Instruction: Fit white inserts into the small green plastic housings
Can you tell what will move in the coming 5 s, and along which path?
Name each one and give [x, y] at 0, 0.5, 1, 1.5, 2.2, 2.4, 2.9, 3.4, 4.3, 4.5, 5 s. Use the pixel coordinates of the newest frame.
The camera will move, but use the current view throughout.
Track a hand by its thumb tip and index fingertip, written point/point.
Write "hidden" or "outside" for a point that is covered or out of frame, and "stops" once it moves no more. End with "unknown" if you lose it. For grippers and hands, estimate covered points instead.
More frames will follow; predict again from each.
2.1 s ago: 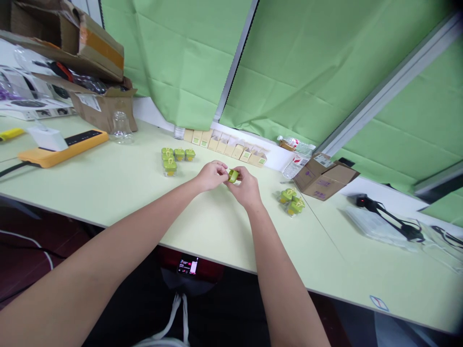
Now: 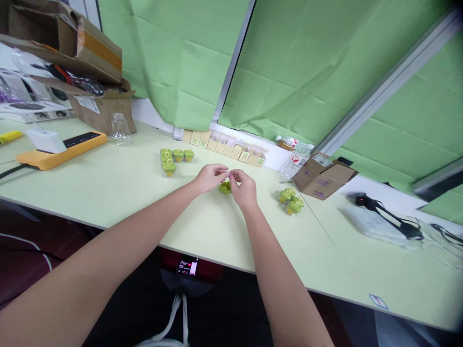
white plastic insert: [228, 174] [228, 175] [228, 176] hidden hidden hidden hidden [235, 190] [235, 190] hidden hidden
left hand: [231, 174]/[230, 172] [230, 174]/[229, 172] [232, 173]/[230, 174] [232, 173]/[231, 175] [233, 173]/[231, 176] [233, 173]/[231, 176] [231, 173]/[230, 176] [226, 179]/[226, 181] [223, 194]/[221, 194] [219, 192]/[218, 189] [221, 190]/[218, 184]
right hand: [232, 176]/[229, 174] [232, 175]/[231, 174] [232, 174]/[231, 175] [232, 174]/[231, 175] [232, 175]/[230, 176] [232, 175]/[230, 176] [231, 175]/[230, 176] [243, 178]/[243, 176] [238, 184]/[238, 184] [233, 186]/[234, 186] [228, 187]/[228, 188]

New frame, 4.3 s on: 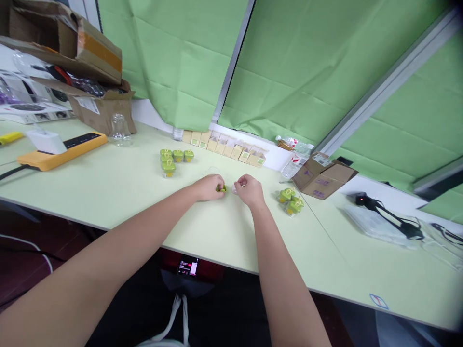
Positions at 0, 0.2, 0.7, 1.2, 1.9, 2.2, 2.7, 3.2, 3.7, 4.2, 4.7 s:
left hand: [223, 194]/[221, 194] [219, 192]/[218, 189] [221, 190]/[218, 184] [221, 191]/[219, 184] [220, 191]/[222, 180] [219, 192]/[221, 180] [223, 188]/[227, 178] [226, 188]/[230, 179] [222, 185]/[234, 178] stops
right hand: [237, 184]/[238, 184] [233, 186]/[234, 186] [228, 187]/[228, 188] [229, 188]/[227, 191] [230, 191]/[226, 191] [231, 191]/[228, 189] [233, 177]/[231, 175] [231, 179]/[227, 178] [228, 181]/[224, 181] stops

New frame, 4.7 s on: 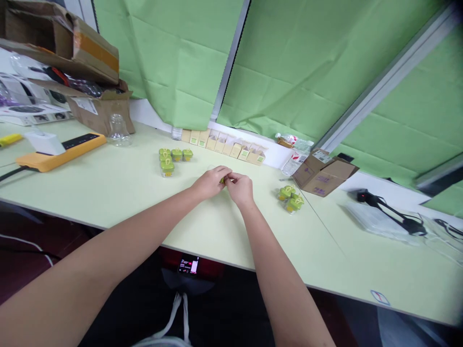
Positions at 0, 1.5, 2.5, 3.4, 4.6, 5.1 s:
small green plastic housing: [223, 180] [231, 173] [230, 169] [230, 171] [221, 171] [222, 174]
left hand: [221, 182]/[233, 176] [227, 175]/[229, 171] [232, 177]/[234, 162] [234, 179]/[236, 163] [221, 177]/[227, 164] [220, 175]/[229, 166]
right hand: [228, 179]/[223, 181] [229, 173]/[229, 172] [236, 170]/[231, 173] [233, 171]/[231, 172] [236, 168]/[236, 163] [228, 172]/[228, 167]

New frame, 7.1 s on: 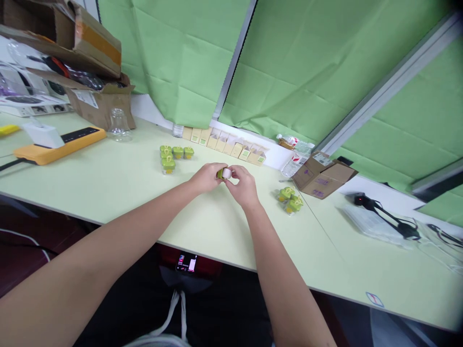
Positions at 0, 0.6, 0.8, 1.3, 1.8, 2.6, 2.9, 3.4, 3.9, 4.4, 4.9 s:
small green plastic housing: [221, 173] [221, 172] [224, 168] [223, 165] [223, 167] [219, 164] [219, 165] [220, 167] [224, 173] [224, 179] [235, 174]
left hand: [222, 179]/[229, 175] [222, 180]/[232, 169] [223, 169]/[227, 159] [223, 159]/[228, 163] [224, 161]/[227, 164] [220, 158]/[224, 160] [221, 159]/[225, 162] [220, 160]/[224, 163] [231, 180]/[226, 179] [231, 189]/[226, 175] [219, 181]/[219, 175]
right hand: [228, 180]/[226, 170] [230, 179]/[228, 169] [230, 177]/[229, 168] [229, 173]/[232, 164] [228, 174]/[228, 165] [231, 167]/[232, 162] [230, 168]/[233, 165] [232, 169]/[237, 162] [231, 171]/[228, 173] [226, 177]/[227, 178] [240, 168]/[238, 170]

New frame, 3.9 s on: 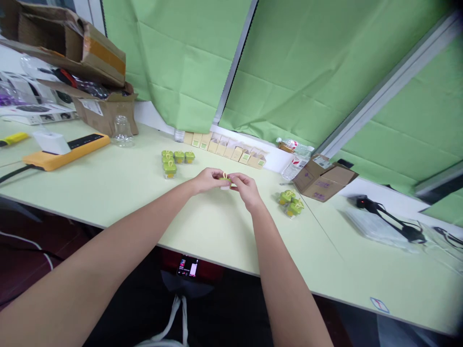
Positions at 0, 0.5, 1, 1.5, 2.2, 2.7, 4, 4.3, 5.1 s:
small green plastic housing: [225, 177] [225, 183] [236, 178] [235, 178] [235, 177] [226, 185] [226, 189] stops
small clear plastic cup: hidden hidden [216, 181] [221, 181] [224, 185] [223, 190] [225, 194] stops
left hand: [231, 184]/[226, 182] [231, 193]/[227, 179] [220, 185]/[220, 179] [223, 189]/[223, 178] [228, 196]/[226, 183] [230, 201]/[225, 187] [229, 187]/[229, 183] stops
right hand: [231, 175]/[229, 177] [227, 181]/[227, 182] [240, 172]/[239, 174] [239, 173]/[238, 175] [240, 171]/[239, 173] [230, 179]/[228, 182] [229, 183]/[228, 185] stops

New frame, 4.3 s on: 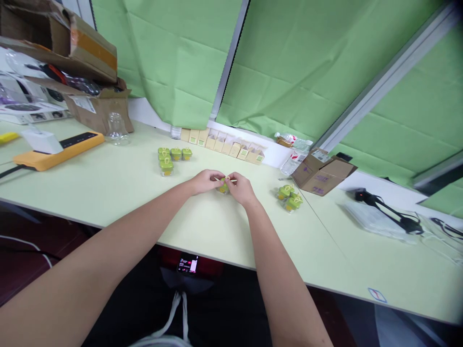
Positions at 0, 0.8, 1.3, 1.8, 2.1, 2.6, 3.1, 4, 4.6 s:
small green plastic housing: [224, 185] [224, 186] [223, 185] [224, 184] [238, 184] [277, 196] [279, 196] [282, 194] [282, 194]
small clear plastic cup: [223, 190] [224, 190] [223, 190] [224, 189] [237, 190] [275, 201] [277, 200] stops
small green plastic housing: [166, 165] [166, 165] [166, 165] [166, 165] [166, 165] [166, 165] [166, 165] [192, 176] [210, 185]
small clear plastic cup: [166, 173] [166, 173] [166, 173] [166, 173] [166, 173] [166, 173] [166, 173] [190, 182] [207, 189]
left hand: [226, 183]/[227, 180] [227, 183]/[227, 181] [228, 184]/[227, 180] [227, 183]/[227, 180] [223, 176]/[222, 174] [223, 180]/[222, 179] [220, 178]/[222, 177] [182, 170]/[181, 163] [218, 179]/[224, 181]
right hand: [226, 180]/[226, 182] [227, 180]/[227, 182] [227, 180]/[227, 182] [227, 179]/[228, 182] [242, 180]/[241, 182] [283, 192]/[282, 193] [286, 192]/[285, 187] [226, 180]/[222, 180] [217, 180]/[214, 181]

